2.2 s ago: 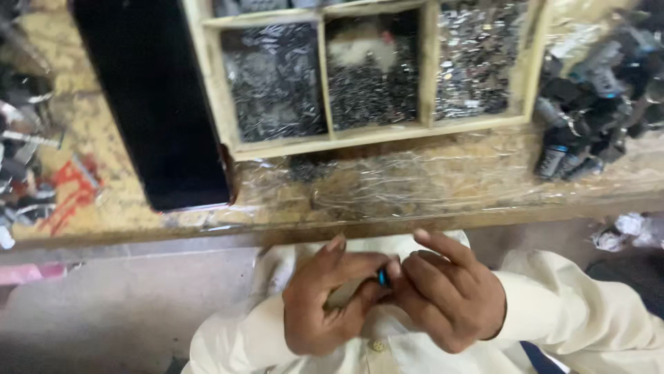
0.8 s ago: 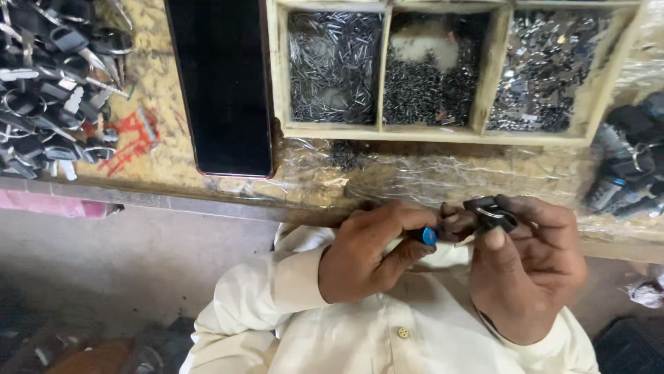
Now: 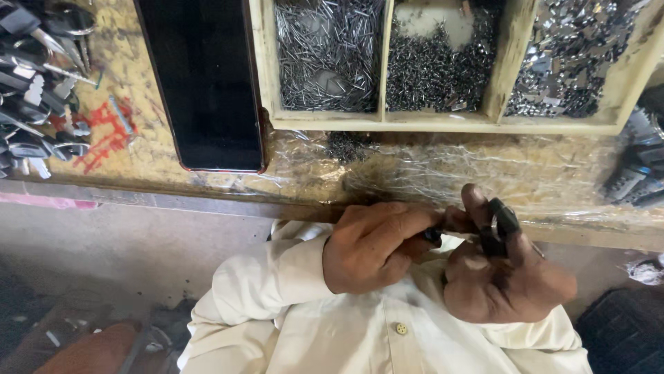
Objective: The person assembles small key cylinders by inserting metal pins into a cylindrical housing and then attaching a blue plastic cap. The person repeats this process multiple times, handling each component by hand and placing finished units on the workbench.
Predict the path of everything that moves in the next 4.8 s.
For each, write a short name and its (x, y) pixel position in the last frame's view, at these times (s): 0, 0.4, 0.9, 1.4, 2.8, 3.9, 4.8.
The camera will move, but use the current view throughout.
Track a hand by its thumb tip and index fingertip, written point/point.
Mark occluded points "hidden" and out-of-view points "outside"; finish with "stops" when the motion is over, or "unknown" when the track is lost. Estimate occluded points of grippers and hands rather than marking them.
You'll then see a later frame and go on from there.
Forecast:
black-headed keys on a ring: (498, 229) (460, 229) hidden hidden hidden hidden hidden
small metal shutter piece: hidden hidden hidden hidden hidden (371, 304) (397, 274)
left hand: (408, 244)/(428, 216) (426, 261)/(435, 224) (424, 273)/(414, 200) (429, 261)/(420, 215) (403, 277)/(408, 270) (379, 286)/(379, 290) (392, 279)/(399, 269)
right hand: (495, 239)/(522, 207) (436, 285)/(484, 258) (557, 169)/(572, 122) (608, 110)/(606, 90) (580, 192)/(574, 167) (441, 188)/(426, 135) (469, 210)/(482, 205)

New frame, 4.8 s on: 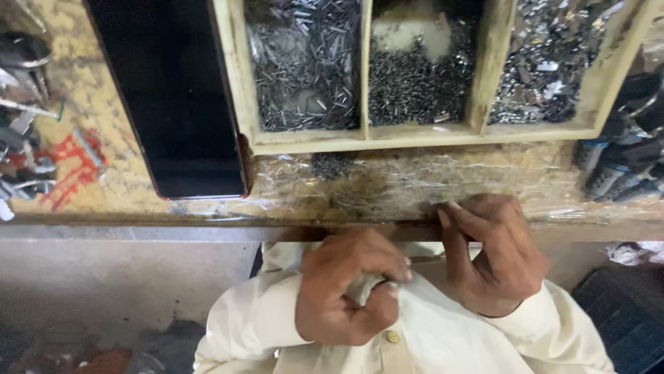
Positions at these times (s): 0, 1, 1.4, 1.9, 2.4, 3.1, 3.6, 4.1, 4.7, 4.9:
small metal shutter piece: (393, 283) (388, 271) (404, 269) (398, 257) (396, 262) (395, 257) (375, 267) (421, 259) (434, 263) (430, 253)
left hand: (388, 288)/(394, 278) (382, 283)/(395, 276) (399, 273)/(405, 265) (392, 263)/(396, 256) (394, 268)/(400, 259) (395, 265)/(398, 253) (382, 267)/(389, 261) (416, 270)/(415, 254) (424, 271)/(422, 261) (418, 267)/(418, 255)
right hand: (458, 212)/(471, 206) (498, 190)/(506, 177) (465, 186)/(464, 171) (481, 201)/(489, 194) (480, 210)/(492, 204) (479, 200)/(481, 189) (466, 257)/(467, 250) (447, 261)/(445, 256) (451, 255)/(453, 250) (445, 246)/(445, 239)

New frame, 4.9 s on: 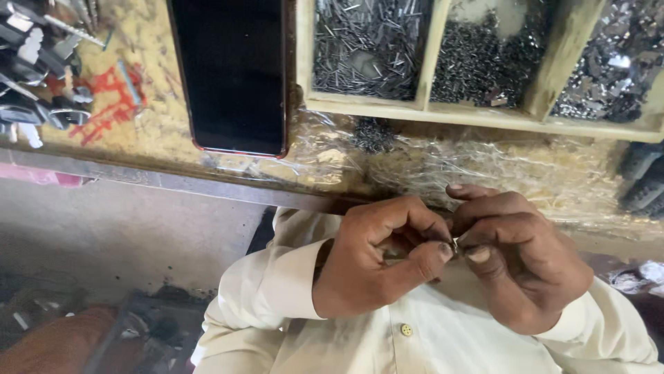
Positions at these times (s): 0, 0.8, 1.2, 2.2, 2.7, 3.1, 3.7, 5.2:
small metal shutter piece: (454, 246) (452, 243) (414, 239) (428, 218) (419, 229) (443, 236) (451, 252) (448, 261)
left hand: (441, 259)/(440, 247) (449, 250)/(439, 238) (407, 242)/(407, 225) (423, 227)/(423, 215) (422, 237)/(429, 220) (432, 240)/(433, 234) (442, 257)/(444, 249) (443, 271)/(441, 261)
right hand: (471, 241)/(472, 234) (470, 241)/(476, 235) (429, 141)/(400, 109) (438, 102)/(436, 90) (524, 203)/(542, 193) (461, 241)/(481, 241) (453, 256)/(472, 253) (449, 260)/(466, 256)

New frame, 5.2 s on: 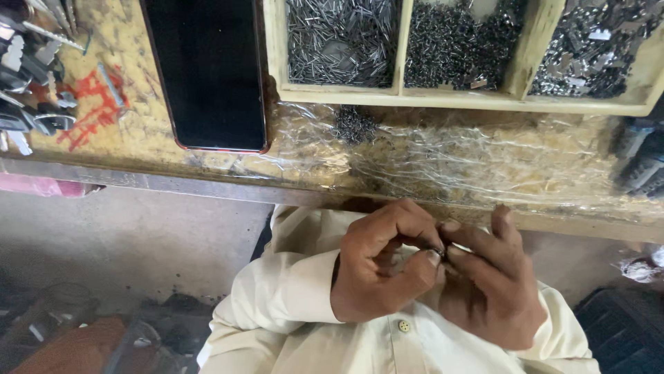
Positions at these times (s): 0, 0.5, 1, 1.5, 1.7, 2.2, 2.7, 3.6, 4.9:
grey cylinder housing: hidden hidden hidden hidden hidden (469, 254) (450, 279) hidden (447, 238)
small metal shutter piece: (441, 253) (448, 259) (453, 256) (418, 220) (419, 226) (420, 258) hidden hidden hidden
left hand: (436, 263)/(434, 253) (437, 264)/(439, 252) (437, 255)/(438, 245) (406, 225)/(410, 217) (409, 235)/(410, 225) (409, 257)/(408, 255) (416, 289)/(412, 279) (438, 245)/(437, 240) (419, 231)/(422, 220)
right hand: (443, 254)/(461, 248) (447, 276)/(459, 270) (458, 253)/(472, 234) outside outside (466, 255)/(479, 227) (461, 272)/(446, 241) (640, 32)/outside (444, 248)/(469, 221)

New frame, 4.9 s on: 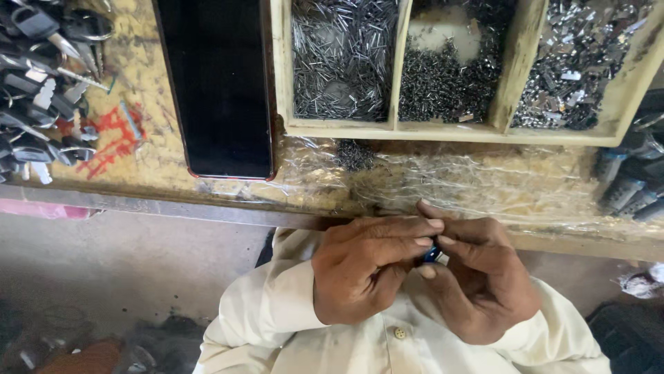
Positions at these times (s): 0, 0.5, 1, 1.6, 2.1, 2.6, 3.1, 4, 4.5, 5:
grey cylinder housing: (442, 259) (403, 265) (424, 289) hidden hidden hidden hidden hidden hidden hidden
blue plastic cap: (432, 255) (394, 264) (432, 292) (426, 248) (431, 280) hidden hidden hidden hidden hidden
left hand: (416, 252)/(418, 242) (399, 264)/(398, 233) (437, 292)/(446, 268) (419, 261)/(432, 228) (432, 283)/(441, 251) (434, 278)/(434, 214) (440, 280)/(434, 228) (424, 279)/(420, 269) (431, 288)/(429, 280) (425, 272)/(418, 260)
right hand: (440, 268)/(462, 242) (416, 282)/(423, 274) (579, 191)/(649, 122) (472, 280)/(496, 257) (443, 287)/(435, 270) (553, 137)/(548, 105) (593, 135)/(590, 122) (521, 215)/(539, 199) (471, 206)/(478, 193) (464, 277)/(460, 266)

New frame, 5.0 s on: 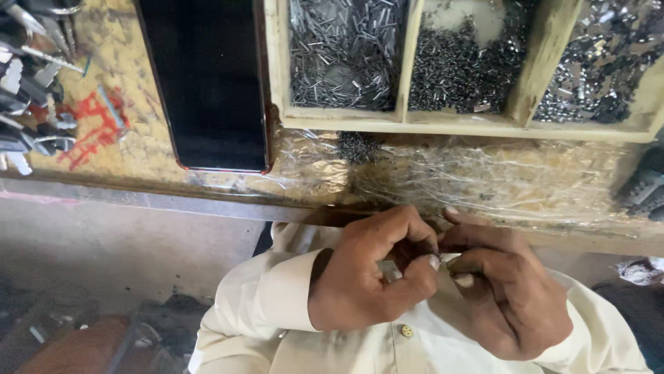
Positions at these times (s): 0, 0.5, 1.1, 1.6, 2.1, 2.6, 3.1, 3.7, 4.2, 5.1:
small metal shutter piece: (439, 259) (448, 266) (427, 229) (428, 231) (430, 228) (429, 219) (408, 232) (443, 248) (446, 257) (447, 253)
left hand: (428, 267)/(422, 254) (438, 268)/(435, 265) (410, 239)/(410, 223) (421, 237)/(420, 223) (425, 234)/(424, 219) (425, 226)/(422, 215) (413, 241)/(418, 228) (432, 255)/(431, 248) (436, 265)/(438, 253) (440, 263)/(438, 254)
right hand: (468, 271)/(465, 260) (468, 269)/(472, 258) (428, 114)/(386, 84) (468, 118)/(439, 72) (475, 103)/(441, 67) (412, 88)/(415, 69) (550, 183)/(546, 190) (460, 247)/(472, 245) (459, 253)/(475, 245) (458, 269)/(467, 254)

